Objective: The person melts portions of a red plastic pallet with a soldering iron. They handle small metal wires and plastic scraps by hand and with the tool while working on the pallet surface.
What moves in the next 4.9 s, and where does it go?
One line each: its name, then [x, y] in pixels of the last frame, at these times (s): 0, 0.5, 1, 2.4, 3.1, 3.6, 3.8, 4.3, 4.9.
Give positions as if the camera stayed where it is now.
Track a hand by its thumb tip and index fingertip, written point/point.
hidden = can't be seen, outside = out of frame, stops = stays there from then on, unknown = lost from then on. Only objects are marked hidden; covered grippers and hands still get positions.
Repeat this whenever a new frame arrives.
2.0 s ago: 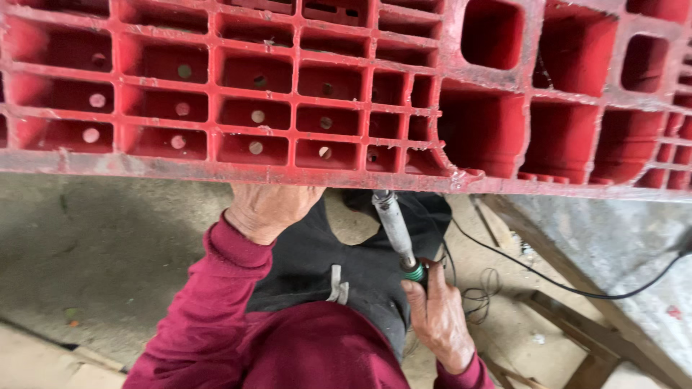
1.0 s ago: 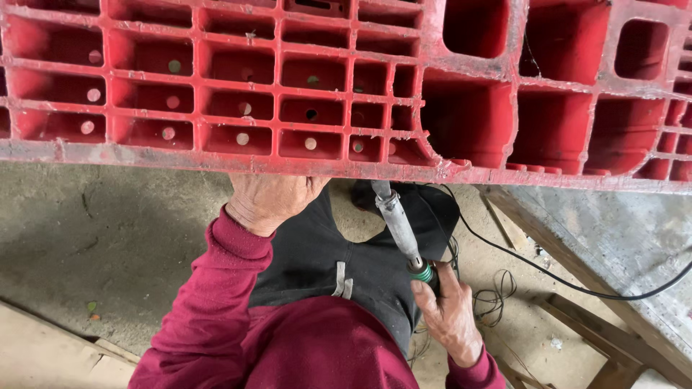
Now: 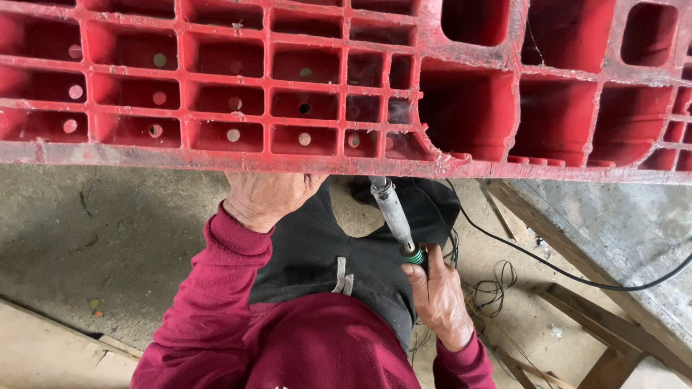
left hand: [337, 154]/[328, 111] [336, 154]/[327, 110] [334, 151]/[325, 109] [335, 161]/[331, 117] [340, 149]/[344, 110] [362, 166]/[371, 120] [358, 172]/[368, 125] [356, 177]/[363, 128] [345, 145]/[354, 124]
right hand: [409, 261]/[418, 244] [408, 261]/[417, 246] [417, 272]/[428, 261] [409, 265]/[422, 243] [416, 267]/[426, 252] [414, 265]/[427, 244] [415, 264]/[427, 245] [414, 264]/[425, 247] [392, 260]/[403, 254]

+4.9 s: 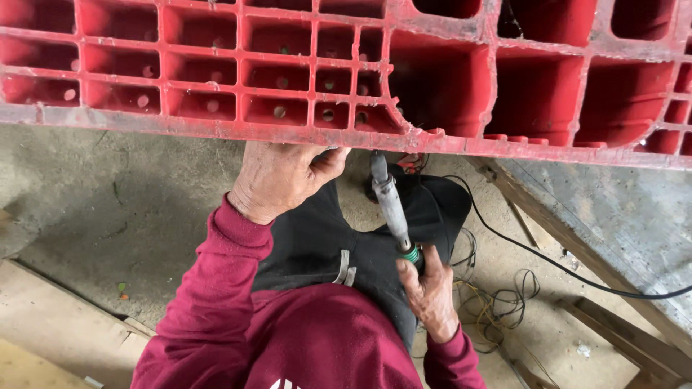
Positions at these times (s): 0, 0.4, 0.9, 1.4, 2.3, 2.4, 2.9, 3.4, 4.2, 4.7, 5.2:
soldering iron with green and black handle: [402, 238] [400, 240] [404, 240] [407, 241] [408, 241] [411, 248] [406, 263] [404, 255] [427, 245] [429, 238] [422, 240]
left hand: [341, 149]/[347, 128] [327, 147]/[335, 130] [321, 146]/[334, 123] [322, 151]/[327, 125] [320, 153]/[322, 131] [318, 151]/[317, 126] [319, 153]/[307, 143] [368, 262]/[392, 253] [420, 269]/[449, 256] [424, 266]/[454, 252] [412, 258]/[430, 258]
right hand: [400, 259]/[412, 253] [402, 261]/[413, 246] [406, 260]/[416, 246] [407, 259]/[418, 244] [406, 262]/[420, 240] [403, 289]/[419, 258] [433, 300]/[393, 300] [434, 295]/[400, 271] [445, 287]/[422, 266] [446, 284]/[432, 268] [431, 288]/[441, 244]

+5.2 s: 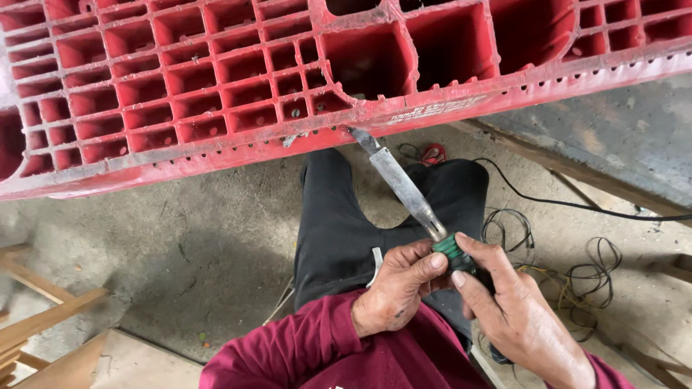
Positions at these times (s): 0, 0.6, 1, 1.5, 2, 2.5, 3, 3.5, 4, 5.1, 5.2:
soldering iron with green and black handle: [440, 236] [444, 242] [445, 246] [447, 243] [444, 249] [441, 252] [436, 258] [456, 249] [443, 248] [453, 250] [453, 251]
left hand: [435, 255]/[454, 252] [443, 266]/[458, 264] [444, 267]/[463, 263] [445, 269]/[458, 265] [440, 275]/[451, 269] [437, 277]/[449, 267] [325, 181]/[314, 163] [328, 162]/[322, 148] [324, 171]/[322, 147] stops
right hand: [461, 281]/[461, 236] [468, 294]/[471, 248] [471, 296]/[471, 247] [473, 297]/[472, 245] [467, 305]/[468, 254] [464, 306]/[465, 258] [458, 311]/[465, 263] [478, 302]/[482, 254] [461, 296]/[467, 250] [483, 291]/[471, 255] [484, 292]/[472, 256]

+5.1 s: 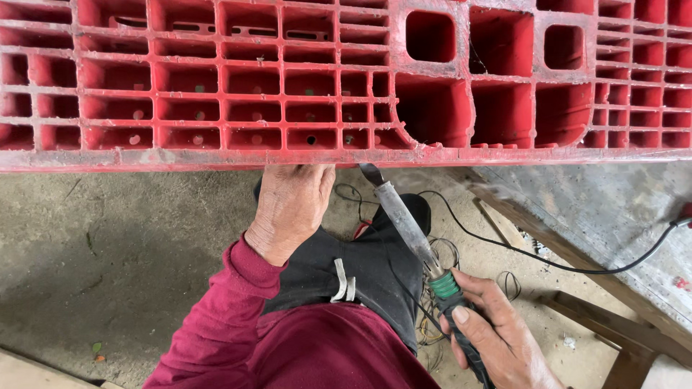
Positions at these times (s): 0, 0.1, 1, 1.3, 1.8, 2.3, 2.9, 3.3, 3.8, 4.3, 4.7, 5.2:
soldering iron with green and black handle: [435, 268] [435, 269] [414, 272] [426, 276] [448, 272] [463, 267] [454, 295] [430, 282] [410, 272] [411, 275] [439, 289] [427, 284]
right hand: [460, 310]/[449, 275] [461, 311]/[449, 276] [430, 323]/[429, 280] [446, 330]/[446, 286] [471, 320]/[470, 278] [486, 319]/[484, 272] [480, 345]/[475, 300] [446, 333]/[443, 293] [426, 323]/[423, 276] [420, 323]/[431, 278] [456, 342]/[452, 299] [450, 334]/[443, 298]

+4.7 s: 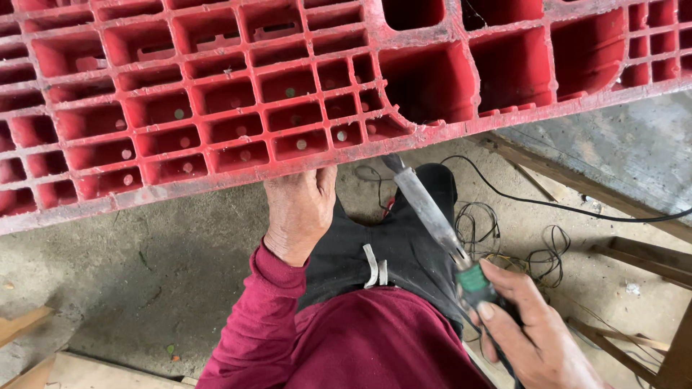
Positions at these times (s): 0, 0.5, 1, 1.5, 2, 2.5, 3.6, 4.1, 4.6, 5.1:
soldering iron with green and black handle: [463, 263] [449, 260] [442, 254] [453, 246] [472, 244] [488, 241] [459, 246] [441, 245] [466, 249] [458, 251]
left hand: [333, 161]/[328, 144] [332, 162]/[326, 139] [334, 162]/[329, 144] [331, 158]/[325, 141] [332, 159]/[328, 147] [328, 159]/[327, 149] [331, 159]/[326, 149] [331, 158]/[325, 147] [336, 158]/[333, 144] [349, 160]/[339, 141]
right hand: [486, 313]/[478, 271] [479, 307]/[467, 271] [470, 303]/[462, 261] [474, 293]/[473, 246] [502, 292]/[496, 245] [520, 290]/[515, 244] [481, 286]/[475, 245] [466, 288]/[455, 247] [494, 295]/[489, 256] [472, 292]/[474, 255]

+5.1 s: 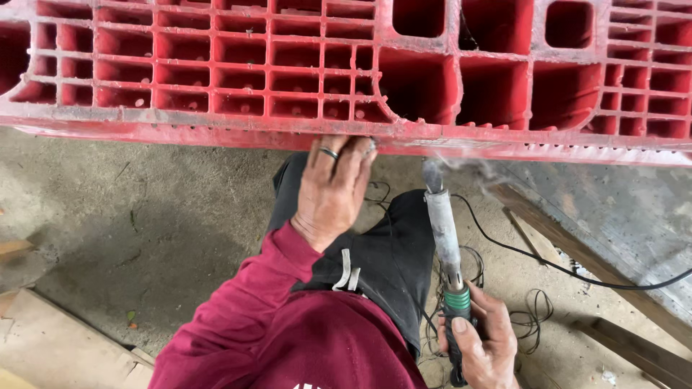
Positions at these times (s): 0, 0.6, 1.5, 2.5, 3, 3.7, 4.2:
soldering iron with green and black handle: [453, 277] [442, 261] [440, 237] [446, 251] [412, 266] [409, 235] [461, 229]
small crumpled grey rag: [370, 146] [366, 163] [329, 178] [304, 183] [350, 150] [377, 187] [402, 211]
left hand: [372, 158]/[369, 137] [363, 182]/[361, 169] [317, 155]/[326, 165] [320, 172]/[319, 166] [363, 175]/[366, 155] [377, 189]/[373, 175] [398, 197]/[418, 180]
right hand: [459, 319]/[468, 284] [453, 303]/[457, 269] [449, 276]/[465, 241] [445, 292]/[464, 264] [400, 309]/[416, 277] [396, 282]/[412, 243] [425, 269]/[444, 239]

